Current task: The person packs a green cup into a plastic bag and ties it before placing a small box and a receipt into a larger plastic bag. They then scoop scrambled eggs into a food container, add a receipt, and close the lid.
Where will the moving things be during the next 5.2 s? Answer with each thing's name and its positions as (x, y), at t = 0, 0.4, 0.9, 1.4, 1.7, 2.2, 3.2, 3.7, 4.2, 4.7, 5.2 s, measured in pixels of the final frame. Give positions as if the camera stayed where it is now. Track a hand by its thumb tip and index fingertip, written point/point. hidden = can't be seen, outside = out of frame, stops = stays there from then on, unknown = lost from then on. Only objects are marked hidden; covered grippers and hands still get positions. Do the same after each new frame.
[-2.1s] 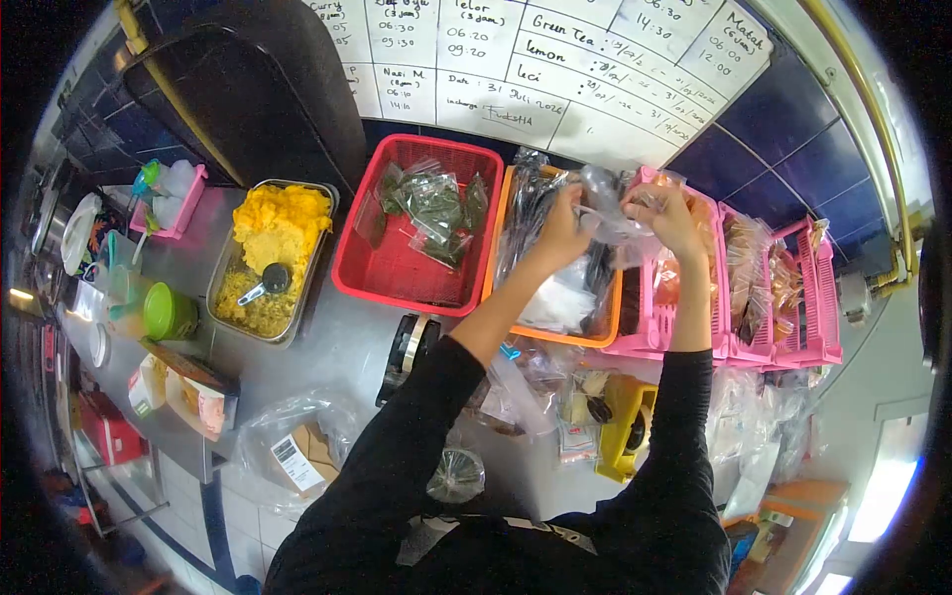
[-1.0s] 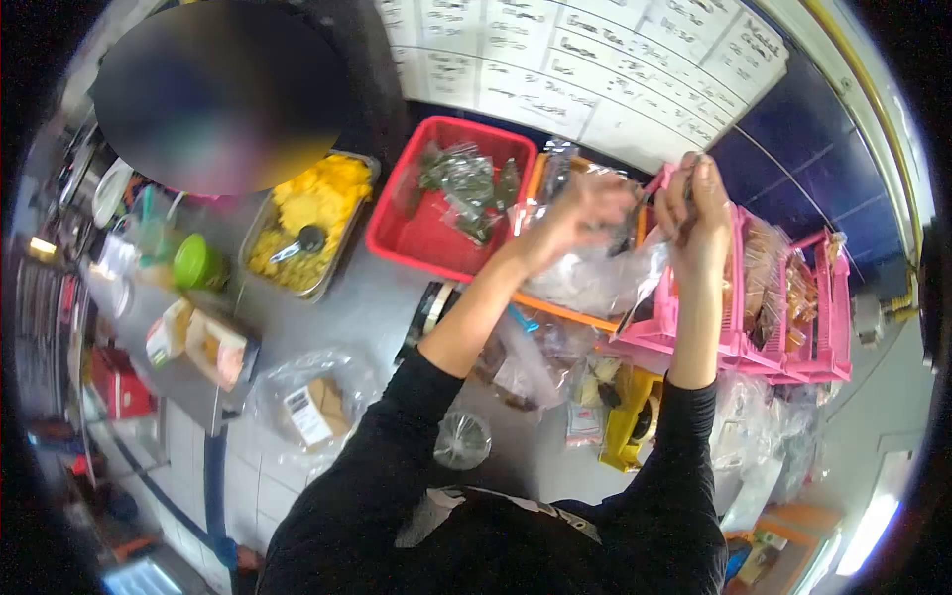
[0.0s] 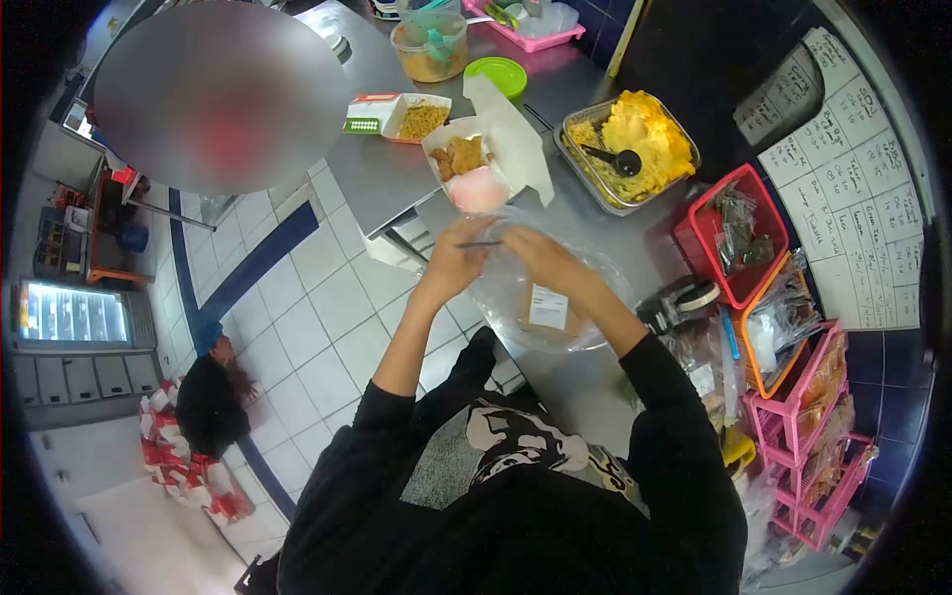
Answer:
clear plastic bag: (550, 290) (568, 286) (560, 288) (562, 298) (562, 330) (604, 331) (559, 328) (512, 248) (513, 301) (534, 300) (573, 348)
small brown box with white label: (553, 308) (553, 308) (553, 308) (540, 326) (540, 357) (583, 375) (588, 346) (590, 331) (560, 372) (552, 350) (574, 393)
left hand: (484, 241)/(495, 217) (468, 258)/(500, 219) (498, 277)/(488, 226) (446, 272)/(434, 226) (458, 225)/(443, 182) (557, 412)/(530, 292) (600, 309)/(567, 259) (445, 284)/(483, 283) (539, 347)/(538, 340) (570, 319)/(561, 306) (612, 373)/(616, 360)
right hand: (518, 247)/(506, 234) (563, 259)/(563, 256) (553, 264)/(564, 276) (618, 335)/(626, 307) (679, 425)/(668, 398) (642, 316)/(650, 296) (479, 444)/(446, 427) (557, 365)/(579, 309) (556, 366)/(552, 344) (677, 431)/(689, 424) (666, 405)/(678, 397)

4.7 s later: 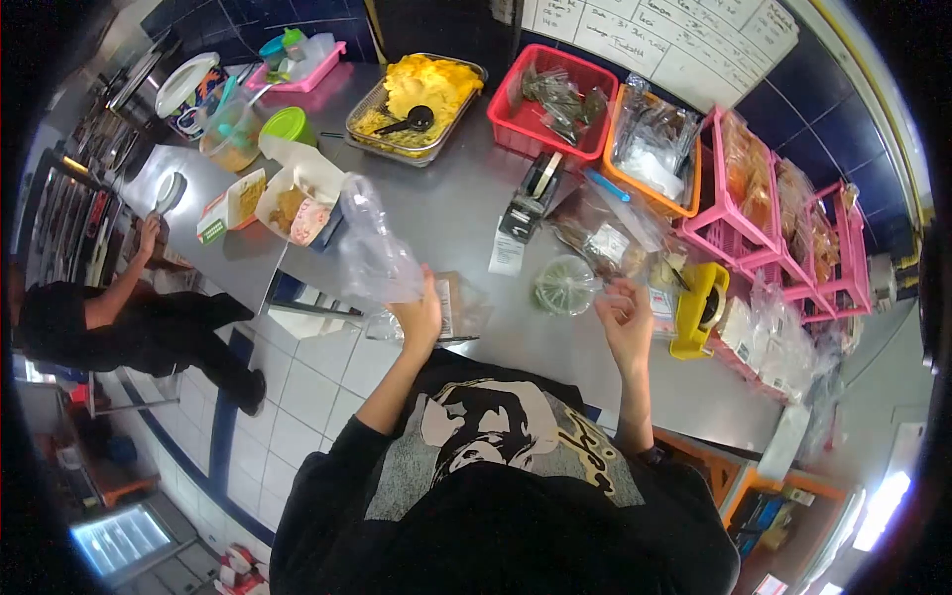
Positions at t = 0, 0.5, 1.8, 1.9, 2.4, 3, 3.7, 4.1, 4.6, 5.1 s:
clear plastic bag: (402, 275) (455, 289) (508, 255) (506, 253) (489, 243) (485, 242) (540, 270) (494, 289) (481, 333) (488, 335)
small brown box with white label: (449, 308) (488, 332) (503, 302) (503, 301) (493, 313) (494, 311) hidden hidden hidden hidden
gold twist tie: hidden hidden hidden hidden (584, 278) (548, 291) (543, 277) (540, 270) (545, 282) (527, 275)
left hand: (424, 267)/(418, 264) (486, 285)/(485, 273) (528, 281)/(527, 274) (524, 277)/(525, 271) (523, 263)/(525, 270) (523, 257)/(527, 258) (512, 275)/(508, 246) (507, 300)/(508, 276) (491, 307)/(503, 299) (502, 299)/(506, 288)
right hand: (598, 296)/(607, 282) (565, 279)/(573, 266) (670, 255)/(672, 247) (675, 249)/(678, 242) (622, 272)/(615, 268) (561, 285)/(560, 284) (544, 274)/(547, 263) (540, 258)/(542, 256) (557, 264)/(561, 266) (537, 264)/(543, 265)

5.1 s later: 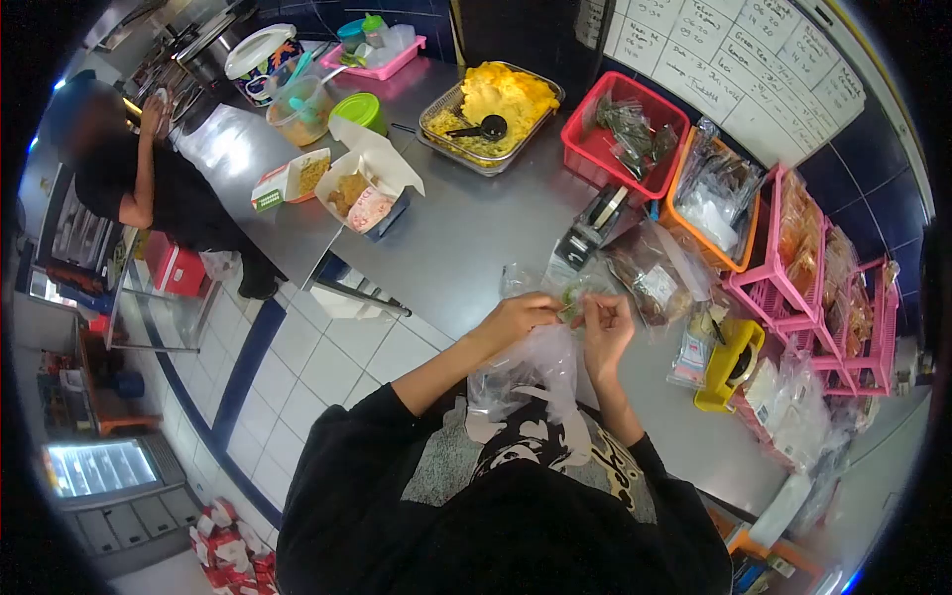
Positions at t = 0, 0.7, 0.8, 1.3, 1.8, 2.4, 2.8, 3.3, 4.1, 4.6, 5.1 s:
clear plastic bag: (528, 357) (559, 284) (556, 276) (555, 277) (548, 276) (545, 275) (539, 269) (531, 300) (523, 273) (527, 285) (544, 269)
gold twist tie: (577, 305) (561, 324) (552, 318) (550, 314) (548, 313) (545, 314) (552, 310) (568, 316) (564, 307) (563, 311) (588, 315)
left hand: (549, 324)/(554, 314) (548, 312)/(552, 292) (548, 312)/(554, 290) (548, 307)/(558, 281) (544, 308)/(551, 285) (546, 306)/(561, 286) (546, 302)/(553, 285) (552, 310)/(561, 301) (556, 296)/(555, 297) (553, 307)/(553, 308) (566, 292)/(561, 287)
right hand: (589, 296)/(594, 298) (564, 325)/(567, 320) (562, 325)/(561, 318) (556, 318)/(560, 311) (558, 315)/(562, 307) (559, 318)/(558, 310) (555, 317)/(555, 313) (576, 314)/(577, 317) (579, 316)/(581, 315) (568, 313)/(582, 308) (597, 323)/(606, 321)

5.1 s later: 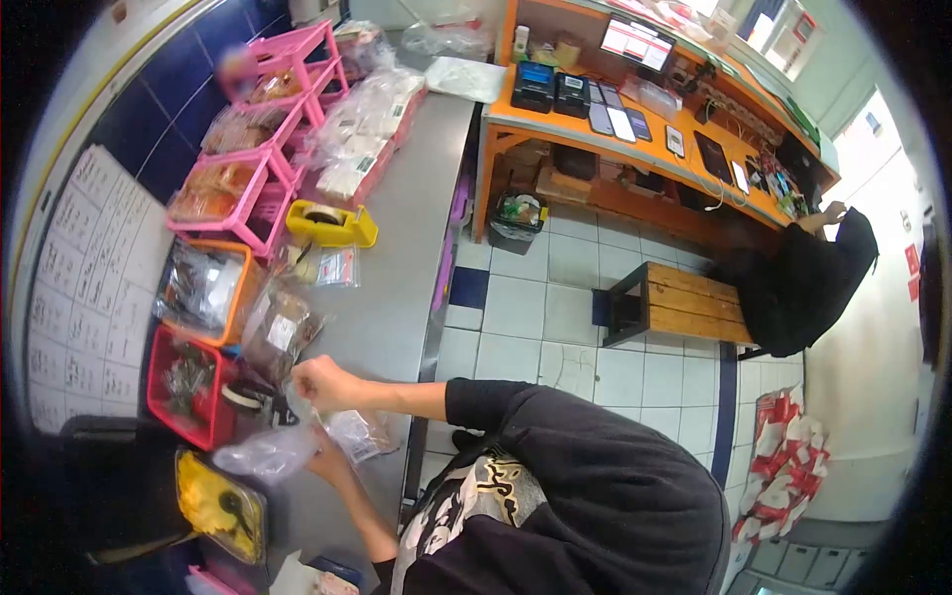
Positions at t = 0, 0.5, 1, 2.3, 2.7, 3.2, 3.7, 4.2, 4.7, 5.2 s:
clear plastic bag: (305, 443) (305, 451) (327, 441) hidden (386, 257) (373, 279) (380, 265) (378, 256) (388, 245) (410, 225)
small brown box with white label: (361, 433) (358, 437) (346, 438) hidden hidden (381, 265) (390, 250) (409, 243) (421, 229) (423, 220)
gold twist tie: (309, 408) (315, 416) (502, 237) hidden hidden hidden hidden hidden hidden hidden
left hand: (314, 419)/(314, 422) (312, 416)/(301, 416) (306, 415)/(310, 434) (378, 216)/(378, 242) (370, 231)/(375, 257) (355, 253)/(364, 274) (368, 239)/(378, 256) (374, 232)/(377, 243) (384, 225)/(388, 231) (404, 230)/(392, 228)
right hand: (313, 397)/(308, 391) (324, 405)/(318, 399) (511, 235)/(510, 233) (632, 51)/(646, 51) (650, 89)/(660, 85) (644, 126)/(651, 121) (640, 127)/(645, 121) (523, 86)/(523, 69) (373, 137)/(364, 132) (290, 267)/(288, 273)

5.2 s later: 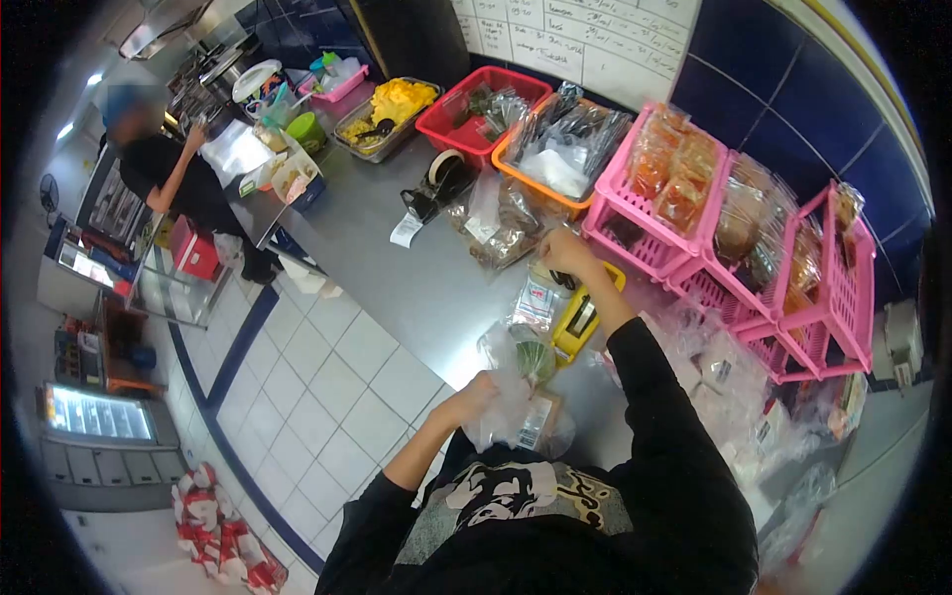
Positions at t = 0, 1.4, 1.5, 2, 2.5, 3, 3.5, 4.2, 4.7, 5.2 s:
clear plastic bag: (513, 405) (471, 379) (470, 379) (471, 381) (516, 404) (514, 402) (482, 338) (478, 341) (491, 336) (490, 333)
small brown box with white label: (535, 421) (511, 402) stops
gold twist tie: hidden (528, 368) (527, 369) (523, 361) (506, 356) (501, 353) (491, 367) (492, 372) (495, 370) (498, 367)
left hand: (510, 396)/(523, 385) (502, 377)/(507, 369) (501, 375)/(507, 367) (500, 373)/(507, 353) (489, 372)/(496, 359) (492, 373)/(498, 357) (495, 359)/(495, 342) (499, 364)/(496, 341) (501, 360)/(496, 343) (507, 359)/(502, 344)
right hand: (549, 255)/(545, 251) (551, 370)/(553, 367) (549, 370)/(552, 366) (545, 356)/(547, 353) (518, 357)/(520, 353) (513, 357)/(510, 350) (501, 373)/(500, 370) (498, 376)/(500, 368) (495, 374)/(498, 366) (503, 371)/(499, 365)

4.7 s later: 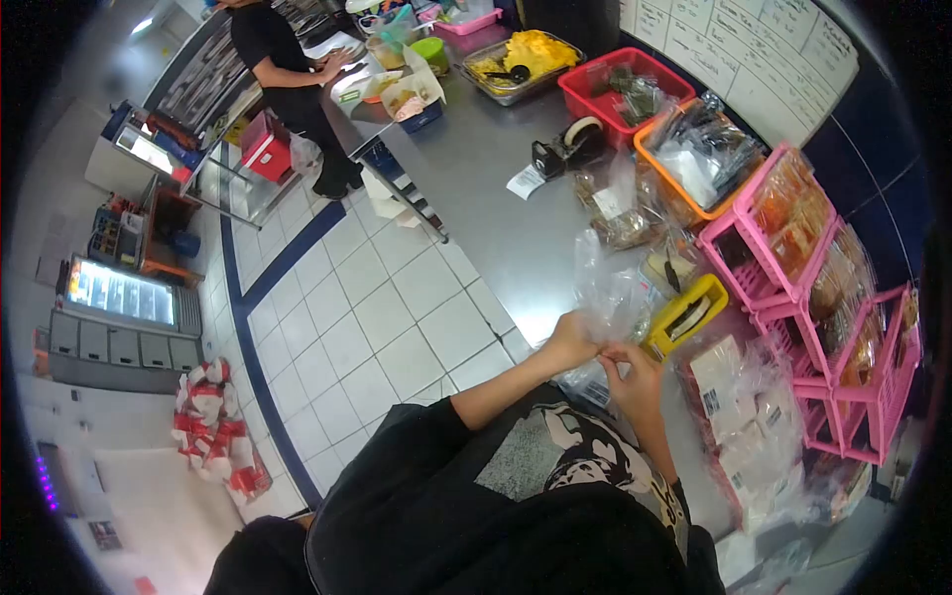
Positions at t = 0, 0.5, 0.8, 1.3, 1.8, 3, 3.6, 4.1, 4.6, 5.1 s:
clear plastic bag: (607, 315) (606, 312) (607, 307) (604, 310) (596, 311) (587, 309) (599, 321) (590, 311) (595, 310) (600, 313)
gold twist tie: (601, 351) (603, 348) (604, 351) (604, 350) (601, 351) (603, 348) (621, 351) (617, 339) stops
right hand: (604, 355)/(611, 348) (611, 355)/(613, 348) (607, 360)/(609, 352) (606, 356)/(607, 350) (602, 358)/(606, 352) (602, 357)/(607, 350) (627, 347)/(629, 344) (628, 341)/(640, 323) (626, 339)/(647, 316) (626, 340)/(645, 314)

